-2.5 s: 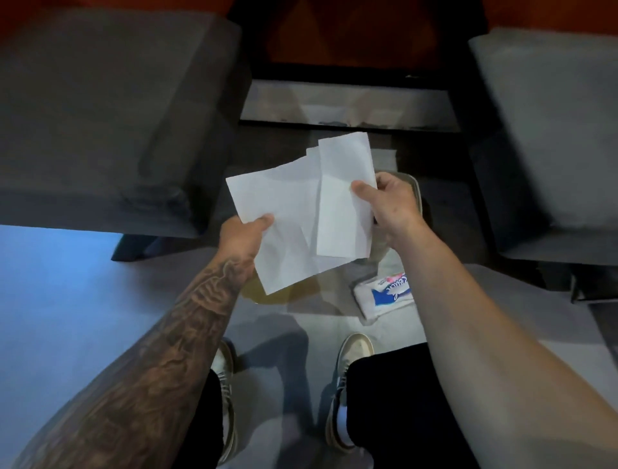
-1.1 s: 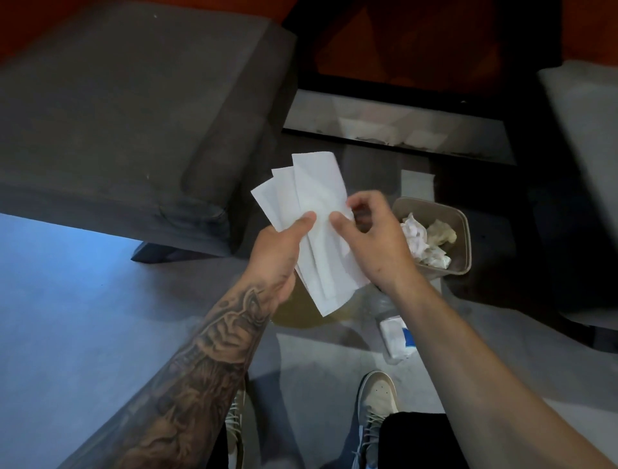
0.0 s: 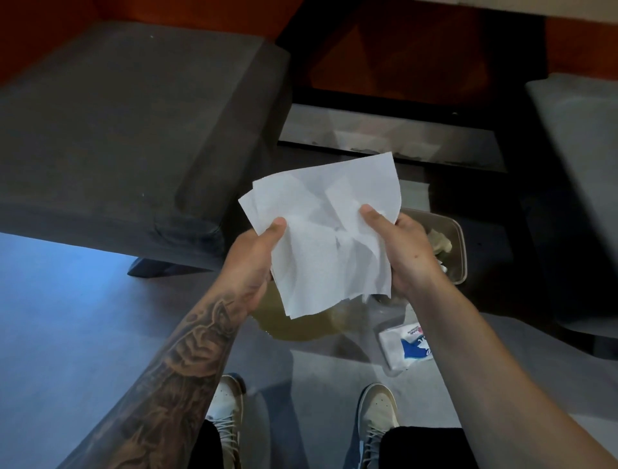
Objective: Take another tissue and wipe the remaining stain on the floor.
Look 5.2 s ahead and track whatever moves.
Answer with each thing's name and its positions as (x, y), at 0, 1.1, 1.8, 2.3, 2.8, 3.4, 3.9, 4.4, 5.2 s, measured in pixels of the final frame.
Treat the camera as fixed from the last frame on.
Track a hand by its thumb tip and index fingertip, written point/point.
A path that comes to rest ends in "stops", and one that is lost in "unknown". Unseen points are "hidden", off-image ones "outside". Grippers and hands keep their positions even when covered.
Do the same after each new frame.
white tissue sheets: (323, 232) (330, 236) (312, 254) (307, 283) (319, 363) (327, 309) (331, 303) (326, 304) (318, 309)
left hand: (284, 219)/(296, 222) (319, 226)/(331, 236) (314, 235)/(318, 231) (276, 275)/(277, 276) (294, 357)/(287, 358) (295, 321)/(291, 312) (271, 341)/(230, 325) (265, 351)/(234, 324) (267, 351)/(231, 322)
right hand: (364, 208)/(360, 212) (363, 199)/(350, 208) (350, 211)/(342, 221) (334, 279)/(337, 270) (354, 355)/(353, 355) (351, 300)/(354, 294) (328, 318)/(327, 299) (323, 318)/(323, 299) (325, 317)/(322, 311)

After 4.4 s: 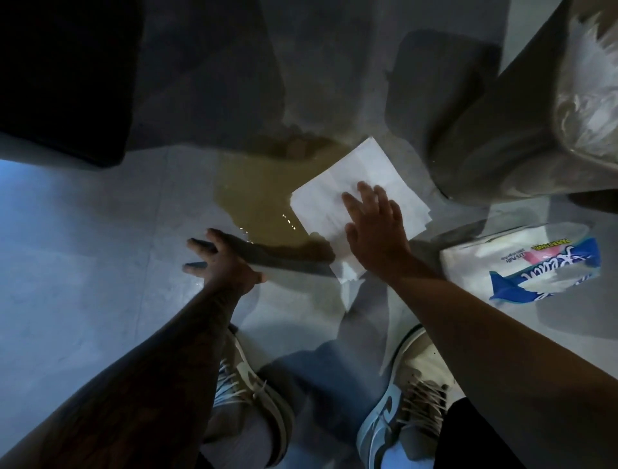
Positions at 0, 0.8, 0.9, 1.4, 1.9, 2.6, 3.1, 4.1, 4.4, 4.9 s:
white tissue sheets: (357, 203) (343, 213) (341, 214) (359, 212) (334, 208) (334, 211) (345, 194) (334, 144) (316, 165) (336, 166)
right hand: (350, 226)/(351, 195) (355, 226)/(350, 216) (355, 220)/(356, 212) (366, 183)/(363, 178) (352, 205)/(355, 196) (344, 203)/(341, 192) (369, 195)/(364, 191) (338, 147)/(331, 122) (329, 156)/(329, 142) (343, 164)/(344, 152)

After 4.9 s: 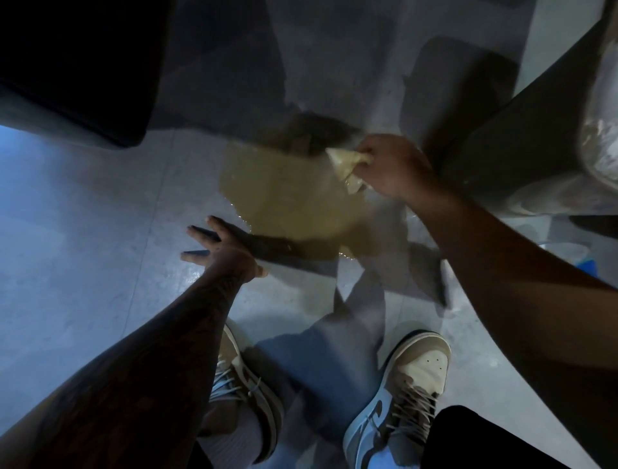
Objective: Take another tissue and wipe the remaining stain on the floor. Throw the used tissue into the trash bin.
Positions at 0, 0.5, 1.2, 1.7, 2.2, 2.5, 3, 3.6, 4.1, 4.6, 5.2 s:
white tissue sheets: (348, 166) (343, 201) (349, 224) (346, 220) (344, 221) (338, 210) (372, 155) outside outside stops
blue and white tissue pack: (565, 261) (565, 261) (565, 261) (565, 261) (565, 261) (565, 261) (565, 261) (565, 261) (565, 261) (565, 261) (544, 294)
left hand: (267, 264)/(204, 222) (269, 262)/(204, 225) (270, 266)/(206, 219) (268, 269)/(207, 217) (264, 268)/(208, 218) (281, 235)/(281, 230) (377, 185)/(376, 178) outside outside outside (537, 274)/(516, 254)
right hand: (355, 165)/(356, 153) (351, 203)/(351, 196) (365, 209)/(361, 203) (353, 230)/(354, 221) (343, 225)/(338, 218) (347, 215)/(352, 206) (390, 189)/(414, 181) outside outside outside (529, 306)/(531, 290)

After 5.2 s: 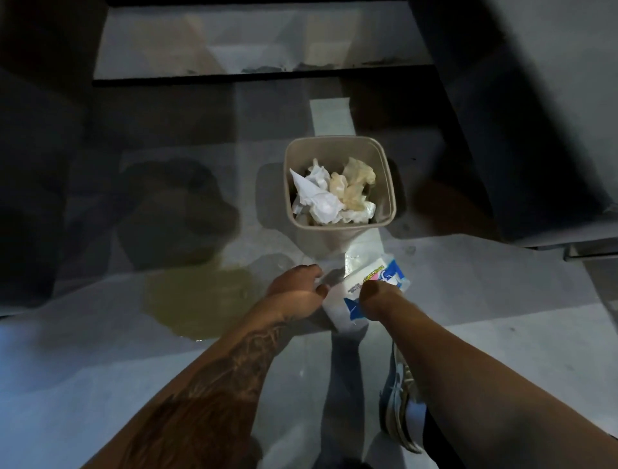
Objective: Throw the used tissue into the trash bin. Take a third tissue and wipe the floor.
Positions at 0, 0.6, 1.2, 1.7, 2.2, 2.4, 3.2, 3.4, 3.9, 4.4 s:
white tissue sheets: hidden hidden hidden (364, 257) (395, 267) (405, 260) (243, 246) (213, 290) (142, 336) (91, 358)
blue and white tissue pack: (364, 293) (356, 317) (357, 304) (355, 281) (389, 280) (388, 287) (356, 308) stops
left hand: (327, 284)/(321, 276) (318, 286)/(317, 281) (314, 286)/(312, 275) (321, 265)/(316, 254) (324, 270)/(312, 258) (326, 270)/(314, 257) (56, 217)/(136, 186) (107, 253)/(142, 242) (85, 268)/(110, 274) outside/(43, 289)
right hand: (364, 305)/(368, 294) (358, 320)/(363, 305) (359, 296)/(359, 286) (360, 257)/(361, 245) (394, 253)/(384, 241) (397, 237)/(393, 229) (319, 225)/(308, 210) (253, 244)/(243, 241) (57, 326)/(86, 253) (23, 240)/(31, 266)

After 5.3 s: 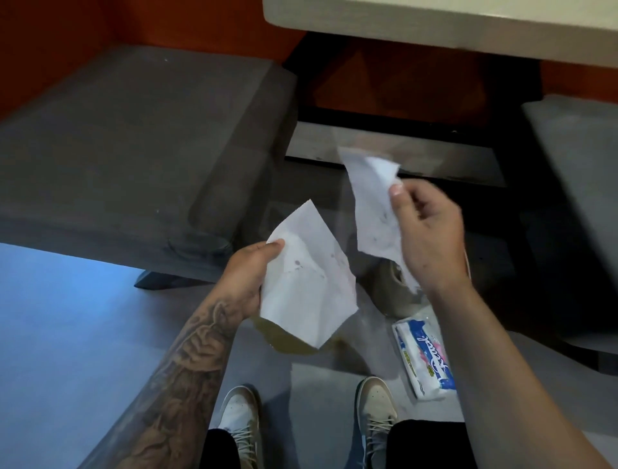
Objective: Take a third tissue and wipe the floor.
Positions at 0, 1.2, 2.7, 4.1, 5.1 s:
white tissue sheets: (309, 276) (306, 271) (319, 259) (322, 254) (319, 299)
left hand: (283, 245)/(290, 251) (283, 232)/(290, 238) (282, 234)/(292, 231) (272, 220)/(275, 222) (287, 299)/(287, 302)
right hand: (397, 187)/(386, 194) (336, 224)/(334, 221) (367, 214)/(361, 220) (393, 192)/(349, 216) (351, 302)/(347, 296)

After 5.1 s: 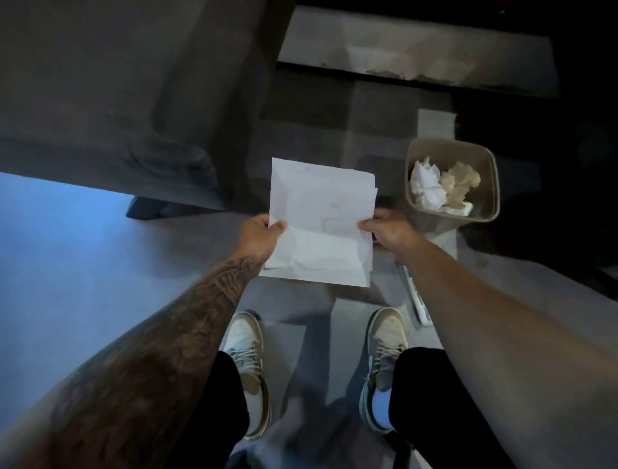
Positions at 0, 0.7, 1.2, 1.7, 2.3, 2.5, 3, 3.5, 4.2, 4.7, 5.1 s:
white tissue sheets: (321, 223) (321, 250) (319, 244) (321, 247) (313, 251) (313, 254) (312, 246) (316, 252) (310, 248) (312, 240) (312, 245)
left hand: (284, 224)/(284, 228) (294, 249)/(292, 246) (276, 286)/(249, 261) (283, 288)/(249, 259) stops
right hand: (358, 227)/(354, 220) (349, 258)/(349, 254) (322, 266)/(325, 250) (323, 267)/(318, 247) (318, 266)/(313, 252) (319, 268)/(315, 257) (317, 242)/(312, 238) (333, 252)/(321, 240) (315, 251)/(314, 238) (323, 237)/(321, 236) (321, 253)/(316, 245)

